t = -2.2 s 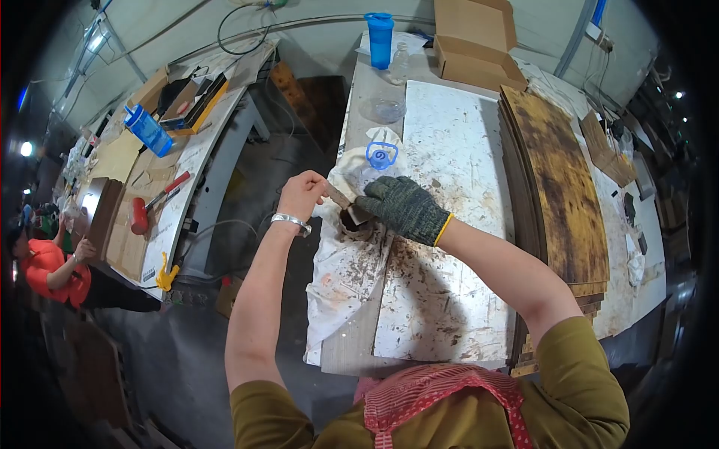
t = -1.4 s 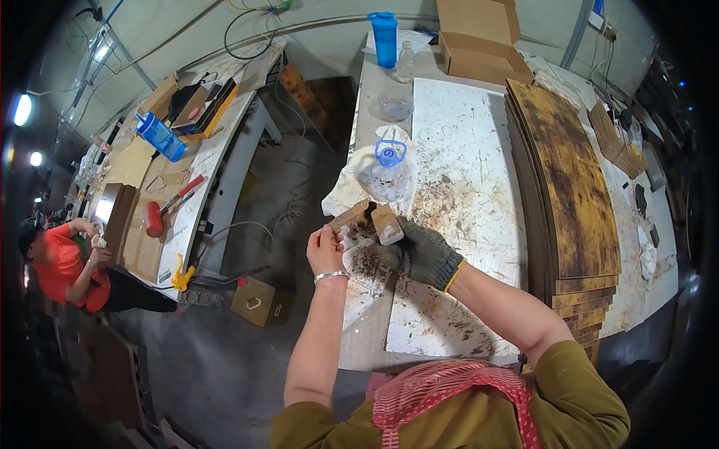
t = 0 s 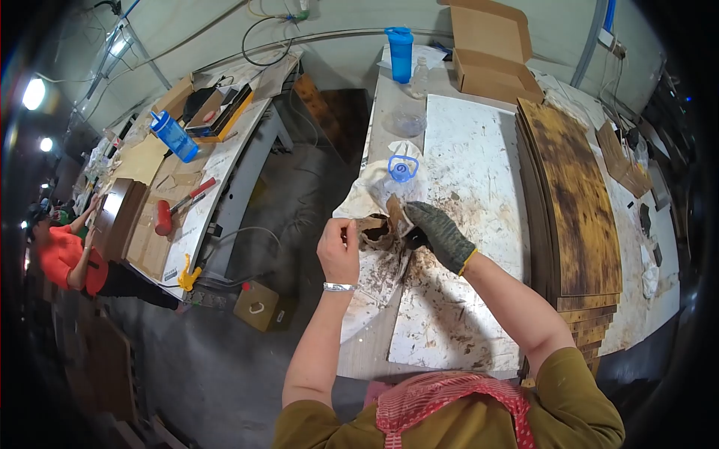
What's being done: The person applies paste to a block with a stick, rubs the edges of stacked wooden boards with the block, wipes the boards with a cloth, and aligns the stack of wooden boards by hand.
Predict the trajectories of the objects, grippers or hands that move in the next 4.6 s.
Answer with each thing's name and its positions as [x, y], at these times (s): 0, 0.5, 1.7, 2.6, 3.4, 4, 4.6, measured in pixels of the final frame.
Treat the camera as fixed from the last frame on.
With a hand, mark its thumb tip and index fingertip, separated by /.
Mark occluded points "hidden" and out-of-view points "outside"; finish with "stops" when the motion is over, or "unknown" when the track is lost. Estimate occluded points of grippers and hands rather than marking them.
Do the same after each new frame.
small white block with brown paste: [399, 217] [390, 209] [596, 381] [602, 376] [608, 365] [600, 368] [547, 382]
left hand: [354, 223]/[350, 227] [354, 214]/[349, 217] [580, 256]/[584, 247] [580, 258]/[583, 247] [584, 260]/[583, 247] unknown
right hand: [409, 212]/[398, 215] [402, 223]/[401, 207] [592, 387]/[602, 379] [596, 382]/[606, 375] [603, 371]/[612, 362] [591, 377]/[603, 364] [551, 386]/[557, 373]

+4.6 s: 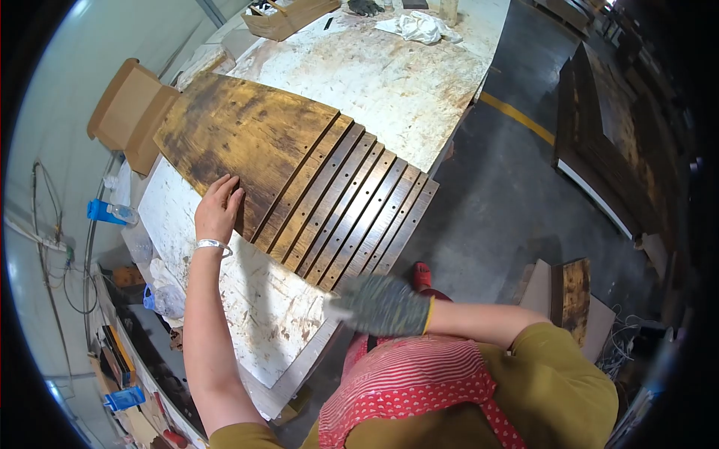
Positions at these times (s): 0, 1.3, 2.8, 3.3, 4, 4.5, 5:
small white block with brown paste: [338, 308] [351, 205] [313, 216] [394, 147] [318, 258] [281, 255] [376, 106]
right hand: [355, 299]/[341, 286] [360, 215]/[351, 199] [314, 232]/[320, 217] [393, 164]/[397, 143] [331, 271]/[330, 258] [302, 271]/[290, 245] [381, 119]/[380, 100]

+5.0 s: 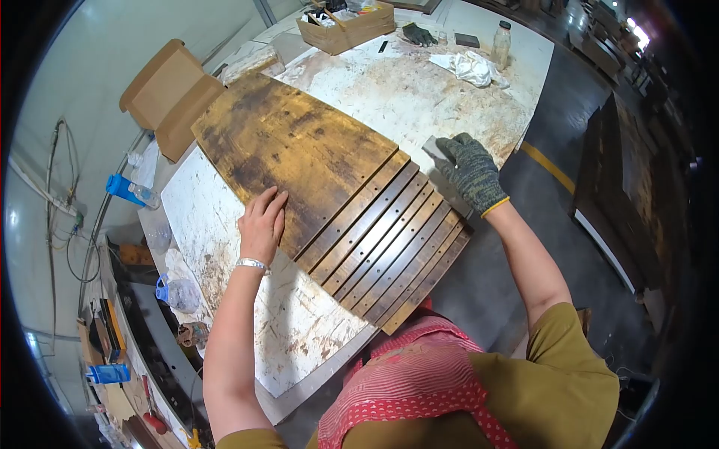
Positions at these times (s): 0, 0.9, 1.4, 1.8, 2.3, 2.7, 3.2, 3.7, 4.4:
small white block with brown paste: [437, 150] [293, 300] [317, 218] [377, 160] [438, 125] [427, 204] [378, 295] [444, 187] [412, 278]
right hand: [440, 164]/[441, 145] [311, 303]/[300, 285] [326, 244]/[321, 225] [384, 171]/[386, 153] [436, 144]/[436, 123] [431, 219]/[433, 197] [391, 311]/[381, 291] [452, 202]/[452, 184] [429, 272]/[416, 267]

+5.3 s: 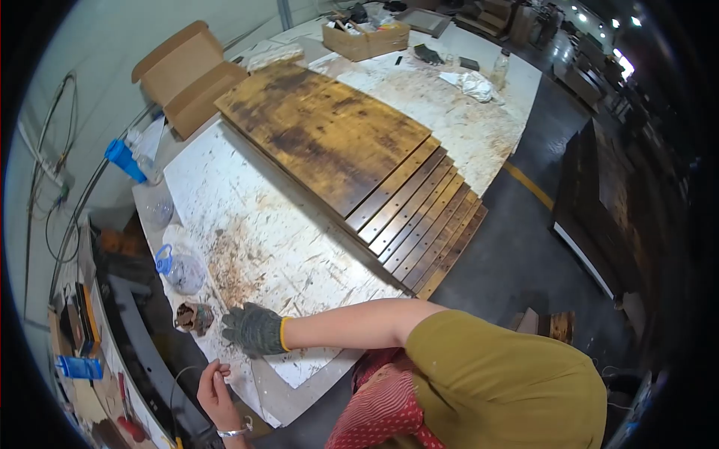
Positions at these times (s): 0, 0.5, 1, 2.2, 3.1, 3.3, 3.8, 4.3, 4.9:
crumpled white wiping cloth: [470, 84] [470, 84] [468, 85] [473, 123] [391, 203] [384, 271] [458, 150] [466, 171] [417, 221]
left hand: [215, 372]/[217, 362] [322, 150]/[317, 129] stops
right hand: [247, 345]/[230, 332] [476, 126]/[472, 114] [478, 91]/[484, 82] [470, 121]/[470, 115] [396, 239]/[385, 223] [393, 275]/[372, 246] [461, 165]/[454, 150] [464, 196]/[461, 179] [419, 255]/[408, 224]

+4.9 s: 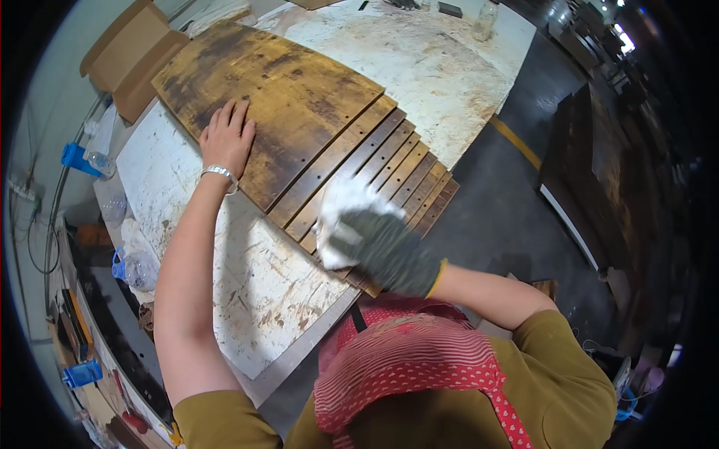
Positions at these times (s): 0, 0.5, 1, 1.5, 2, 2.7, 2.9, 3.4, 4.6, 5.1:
crumpled white wiping cloth: [349, 219] [322, 260] [351, 250] [393, 203] [423, 188] [394, 232] [480, 159] [425, 197] [469, 180] [398, 302]
right hand: [355, 260]/[334, 227] [331, 287]/[317, 271] [382, 246]/[363, 219] [397, 237]/[380, 224] [406, 226]/[399, 205] [396, 261]/[383, 248] [479, 165]/[471, 150] [413, 241]/[401, 222] [468, 203]/[461, 181] [404, 313]/[388, 300]

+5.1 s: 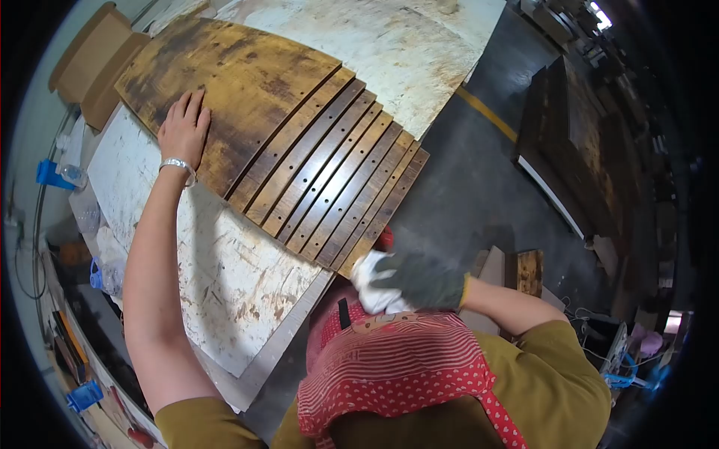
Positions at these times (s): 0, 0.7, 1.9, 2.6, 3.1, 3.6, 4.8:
crumpled white wiping cloth: [376, 283] [385, 220] [441, 50] stops
stack of brown wooden boards: [258, 123] [258, 123] [236, 102] [236, 94] [252, 100] [253, 109] [231, 102]
left hand: [204, 109]/[197, 91] [205, 110]/[197, 92] [189, 141]/[175, 164] [225, 171]/[213, 176] [280, 212]/[251, 222] [145, 183]/[151, 180] [126, 90]/[135, 93]
right hand: [381, 293]/[363, 281] [408, 219]/[394, 209] [296, 29]/[293, 34] [297, 59]/[290, 53] [354, 85]/[342, 65] [411, 66]/[396, 70] [422, 124]/[412, 127]

